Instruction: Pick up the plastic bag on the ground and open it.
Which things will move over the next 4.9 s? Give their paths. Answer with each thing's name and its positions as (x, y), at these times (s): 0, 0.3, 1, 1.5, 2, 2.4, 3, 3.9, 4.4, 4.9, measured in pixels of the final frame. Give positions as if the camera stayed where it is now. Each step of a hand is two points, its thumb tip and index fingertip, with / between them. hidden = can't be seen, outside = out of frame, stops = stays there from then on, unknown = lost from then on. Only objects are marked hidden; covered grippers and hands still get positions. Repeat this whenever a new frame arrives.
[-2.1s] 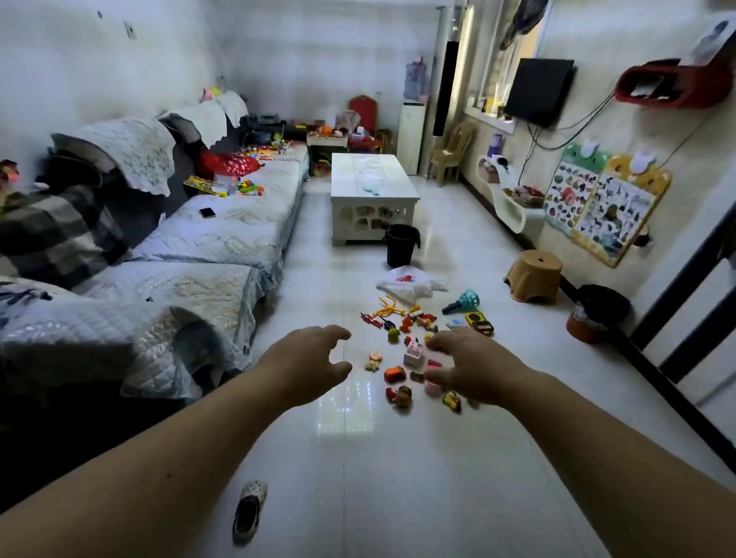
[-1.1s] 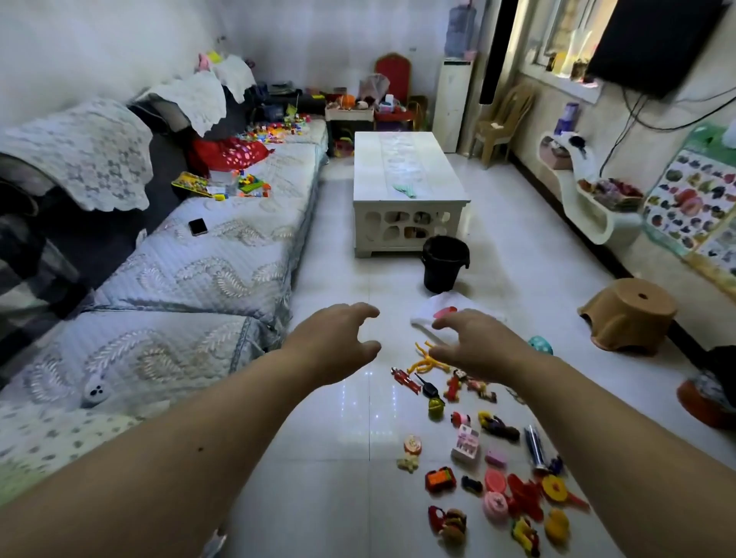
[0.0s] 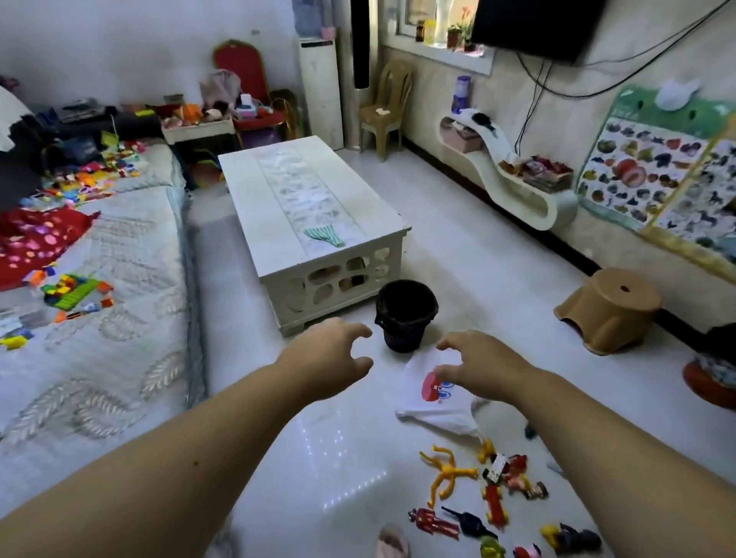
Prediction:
white plastic bag with cartoon face: (437, 395) (437, 395) (437, 395) (437, 395) (437, 395) (441, 388) (478, 360) (489, 368) (487, 392) (491, 386)
left hand: (371, 353)/(371, 324) (407, 260)/(411, 247) (450, 232)/(465, 232) (465, 279)/(477, 281) (465, 349)/(474, 350) (472, 370)/(483, 368) (515, 333)/(518, 318) (529, 343)/(530, 346) (521, 374)/(526, 369) (531, 360)/(524, 362)
right hand: (432, 369)/(434, 343) (446, 283)/(450, 272) (461, 262)/(480, 266) (475, 303)/(491, 306) (463, 369)/(475, 372) (460, 397)/(474, 400) (504, 359)/(504, 359) (511, 381)/(512, 370) (509, 383)/(509, 382) (507, 378)/(520, 384)

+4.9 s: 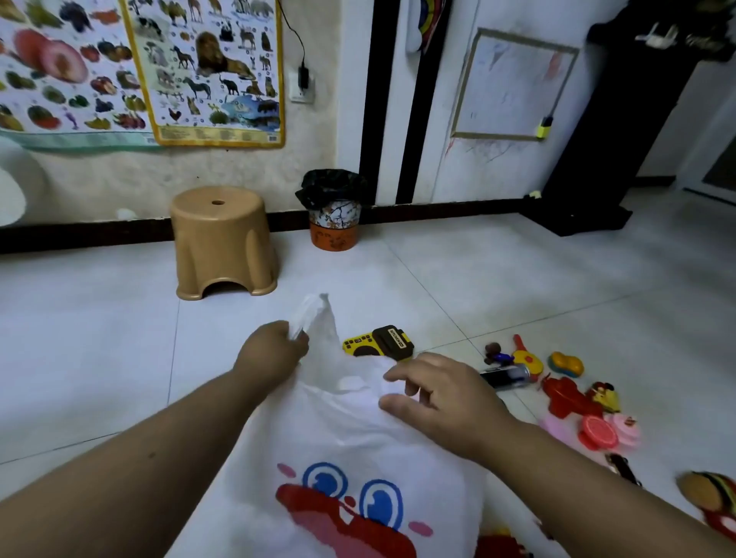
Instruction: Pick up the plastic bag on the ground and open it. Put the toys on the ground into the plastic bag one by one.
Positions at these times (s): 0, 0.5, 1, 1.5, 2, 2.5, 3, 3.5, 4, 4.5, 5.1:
white plastic bag with cartoon face: (345, 460) (289, 391) (239, 439) (264, 415) (272, 409) (294, 456) (292, 456) (305, 465) (302, 464) (290, 460) (247, 482)
green, white and red toy train: (500, 545) (500, 545) (500, 545) (500, 545) (500, 545) (500, 545) (500, 545) (460, 526) (431, 519) (403, 417) (222, 394)
yellow toy drumstick: (391, 526) (391, 526) (391, 526) (391, 526) (391, 526) (391, 526) (391, 526) (408, 496) (429, 460) (454, 418) (287, 411)
left hand: (304, 333)/(301, 350) (203, 361)/(194, 374) (193, 407)/(194, 381) (146, 391)/(185, 367) (199, 417)/(210, 417) (215, 429)/(238, 422) (230, 447)/(254, 441) (267, 450)/(283, 446) (243, 454)/(269, 448) (229, 446)/(255, 435) (152, 443)/(178, 442)
right hand: (382, 396)/(378, 373) (369, 372)/(368, 371) (270, 444)/(278, 400) (311, 415)/(328, 337) (315, 402)/(329, 325) (378, 467)/(367, 459) (383, 554)/(370, 504) (405, 509)/(411, 496) (428, 523)/(435, 513) (405, 412)/(407, 398) (255, 362)/(251, 361)

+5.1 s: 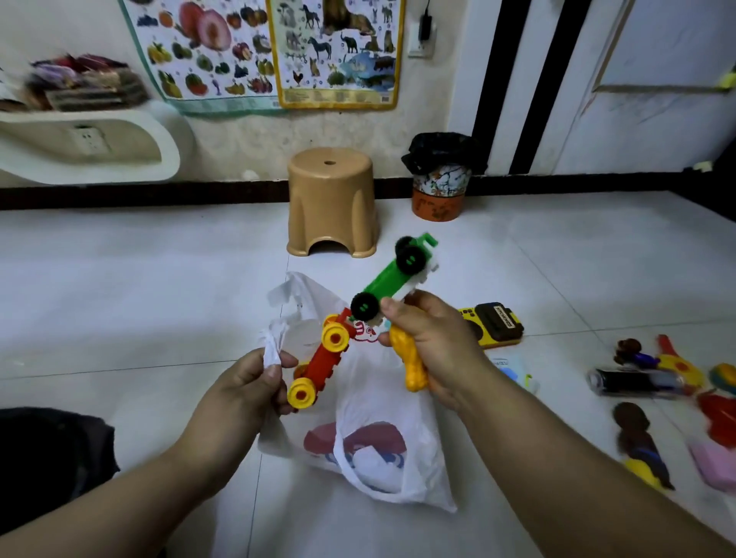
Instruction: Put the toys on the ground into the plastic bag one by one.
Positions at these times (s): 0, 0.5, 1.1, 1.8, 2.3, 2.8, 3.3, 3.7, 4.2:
white plastic bag with cartoon face: (362, 420) (336, 397) (346, 394) (373, 391) (398, 382) (439, 402) (459, 408) (487, 409) (429, 407)
green, white and red toy train: (359, 316) (325, 385) (310, 414) (344, 409) (411, 414) (526, 435) (588, 430) (616, 432) (527, 431)
yellow toy drumstick: (408, 357) (369, 442) (375, 423) (322, 394) (351, 393) (386, 396) (406, 406) (435, 408) (395, 404)
slim red action figure: (528, 464) (528, 464) (528, 464) (528, 464) (528, 464) (528, 464) (528, 464) (531, 465) (507, 366)
pink doll with yellow hat: (561, 477) (561, 477) (561, 477) (561, 477) (561, 477) (561, 477) (561, 477) (555, 463) (529, 363)
left hand: (279, 362)/(301, 366) (298, 366)/(315, 365) (283, 383)/(307, 367) (303, 374)/(304, 344) (321, 375)/(310, 355) (382, 393)/(376, 404) (406, 430)/(398, 441) (478, 437)/(414, 433) (370, 395)/(374, 359)
right hand: (381, 299)/(376, 298) (362, 386)/(363, 376) (352, 388)/(359, 376) (445, 399)/(435, 325) (510, 399)/(497, 313) (531, 379)/(542, 324) (511, 485)/(533, 449) (523, 482)/(534, 471) (504, 405)/(498, 372)

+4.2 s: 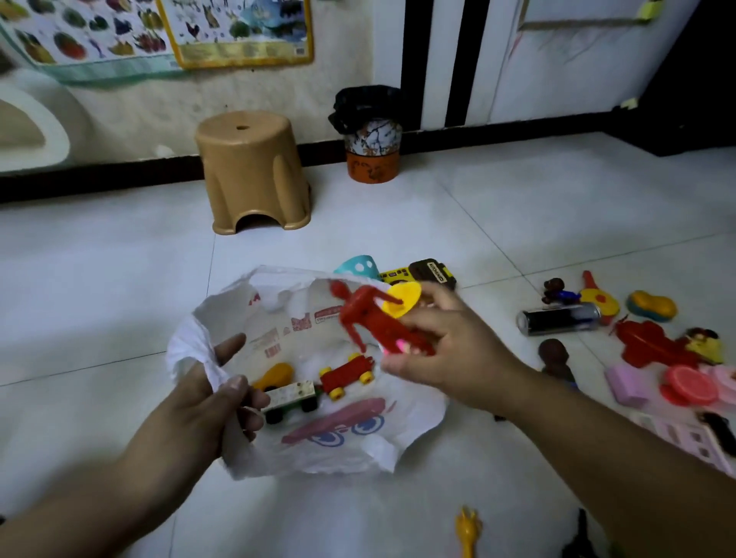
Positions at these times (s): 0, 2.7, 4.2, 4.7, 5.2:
white plastic bag with cartoon face: (311, 374) (334, 379) (302, 410) (301, 406) (284, 418)
green, white and red toy train: (316, 389) (354, 382) (294, 409) (291, 411) (281, 419)
yellow toy drumstick: (274, 376) (321, 371) (253, 406) (253, 405) (235, 418)
slim red action figure: (377, 320) (363, 417) (294, 460) (294, 465) (271, 480)
pink doll with yellow hat: (403, 313) (396, 407) (335, 440) (336, 441) (333, 435)
small brown-haired girl figurine: hidden (517, 410) (290, 434) stops
yellow long-limbed giraffe toy: (467, 534) (467, 534) outside outside (326, 420)
left hand: (238, 371)/(244, 332) (305, 387)/(307, 366) (240, 471)/(262, 459) (241, 472)/(254, 469) (217, 497)/(249, 484)
right hand: (379, 361)/(378, 327) (528, 412)/(528, 406) outside/(425, 557) (404, 523)/(421, 522) (340, 405)/(337, 416)

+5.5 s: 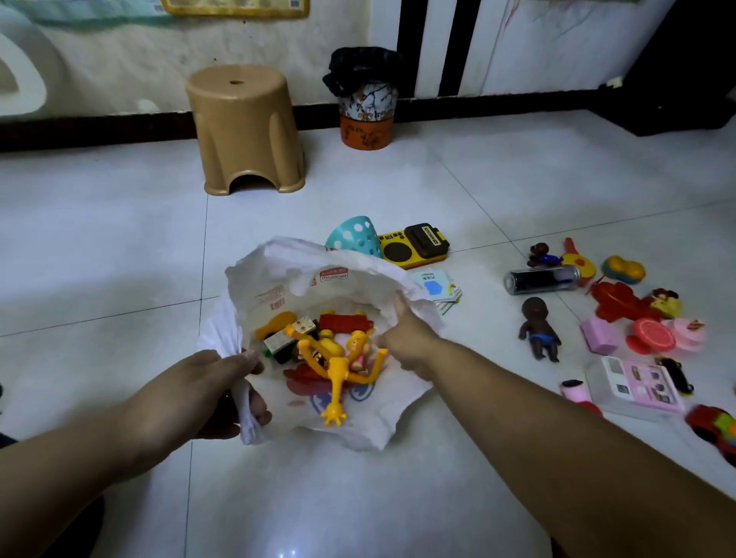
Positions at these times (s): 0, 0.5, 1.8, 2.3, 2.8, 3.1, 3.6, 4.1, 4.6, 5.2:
white plastic bag with cartoon face: (328, 339) (378, 329) (518, 334) (522, 339) (521, 341) (526, 336) (523, 331) (540, 335) (556, 336) (540, 327)
green, white and red toy train: (313, 331) (352, 316) (486, 330) (485, 335) (485, 336) (493, 331) hidden hidden hidden hidden
slim red action figure: (306, 375) (329, 367) hidden hidden hidden hidden hidden hidden hidden hidden
pink doll with yellow hat: (359, 349) (375, 337) (510, 356) (512, 364) (510, 364) (520, 361) (532, 359) (544, 357) (556, 355) (552, 354)
small brown-haired girl figurine: (321, 353) (321, 350) (467, 363) (468, 368) (466, 367) (476, 365) hidden hidden hidden hidden
yellow long-limbed giraffe toy: (338, 368) (352, 343) (502, 351) (503, 357) (502, 359) (512, 354) (508, 372) (543, 349) (577, 342) (577, 337)
black toy with long thin tip: (558, 474) (558, 474) (555, 500) outside (560, 511) (585, 378) (447, 332) (484, 324) (505, 319) (507, 318)
red and silver hero figure: outside outside outside outside outside (659, 446) (475, 364) (561, 357) (608, 355) (582, 350)
green toy fruit: (622, 479) (622, 479) (622, 479) (622, 479) (622, 479) (622, 479) (622, 464) (621, 451) (602, 458) (593, 442)
left hand: (260, 351)/(267, 373) (280, 319)/(273, 344) (455, 336)/(436, 354) (456, 333)/(438, 347) (450, 342)/(437, 352) (462, 368)/(459, 357) (455, 359)/(436, 353) (472, 341)/(450, 338) (499, 333)/(489, 333) (483, 333)/(458, 330)
right hand: (374, 338)/(390, 288) (440, 281)/(480, 234) outside/(571, 516) outside/(560, 548) (551, 531)/(558, 495) (568, 378)/(549, 386) (474, 323)/(474, 326) (621, 458)/(600, 421) (585, 463)/(596, 445) (567, 391)/(573, 395)

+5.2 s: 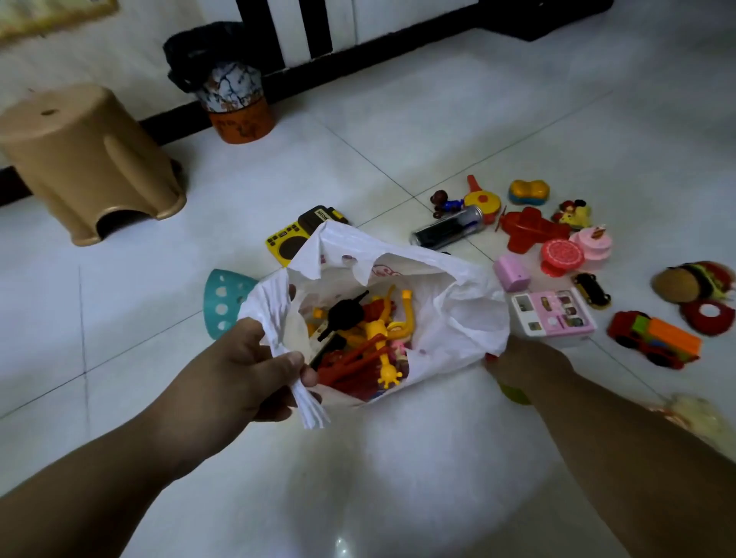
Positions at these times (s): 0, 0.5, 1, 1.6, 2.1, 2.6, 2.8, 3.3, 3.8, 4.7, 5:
white plastic bag with cartoon face: (379, 316) (393, 328) (381, 319) (395, 346) (420, 354) (434, 356) (433, 351) (412, 347) (404, 347) (387, 339) (325, 330)
green, white and red toy train: hidden hidden hidden hidden (354, 357) (376, 351) (377, 350) (353, 346) (335, 356) (305, 349) (236, 367)
pink doll with yellow hat: (398, 343) (408, 358) (407, 358) (406, 358) (441, 362) (456, 358) (456, 354) (433, 350) (423, 360) (357, 388) (329, 400)
yellow long-limbed giraffe toy: (381, 334) (388, 341) (389, 348) (390, 356) (421, 358) (437, 356) (438, 352) (415, 346) (404, 354) (377, 368) (308, 389)
black toy with long thin tip: (345, 315) (351, 321) (354, 325) (357, 331) (392, 332) (411, 328) (411, 326) (388, 324) (375, 328) (341, 326) (287, 337)
red and silver hero figure: (351, 368) (360, 378) (343, 392) (368, 386) (388, 396) (410, 392) (410, 387) (386, 383) (371, 388) (327, 376) (252, 380)
green toy fruit: (514, 392) (572, 409) (396, 380) hidden hidden hidden hidden hidden hidden hidden hidden
pink pig figure in red dress: (492, 360) (559, 344) (351, 327) (383, 321) (421, 314) (433, 311) (432, 309) (412, 306) (406, 312) (374, 316) (326, 324)
round orange tub: (658, 430) (658, 430) (658, 430) (658, 430) (658, 430) (618, 419) (641, 424) (592, 446) (562, 403) (346, 396) (283, 396)
pale yellow star-shaped toy: (696, 419) (696, 419) (696, 419) (696, 419) (696, 419) (696, 419) (672, 416) (615, 409) (558, 393) (387, 344) (324, 357)
left hand: (304, 350)/(289, 350) (319, 358)/(307, 357) (309, 365)/(304, 364) (340, 369)/(325, 364) (375, 419)/(342, 367) (394, 403)/(354, 356) (394, 393)/(362, 341) (344, 357)/(348, 348) (324, 368)/(324, 367) (291, 369)/(289, 364) (187, 349)/(194, 348)
right hand: (480, 347)/(492, 346) (549, 361)/(567, 348) (350, 353)/(359, 320) (445, 362)/(439, 326) (618, 450)/(638, 402) (614, 439)/(636, 383) (631, 438)/(669, 400) (586, 473)/(603, 418) (544, 426)/(570, 381) (472, 289)/(501, 249) (436, 229)/(433, 237)

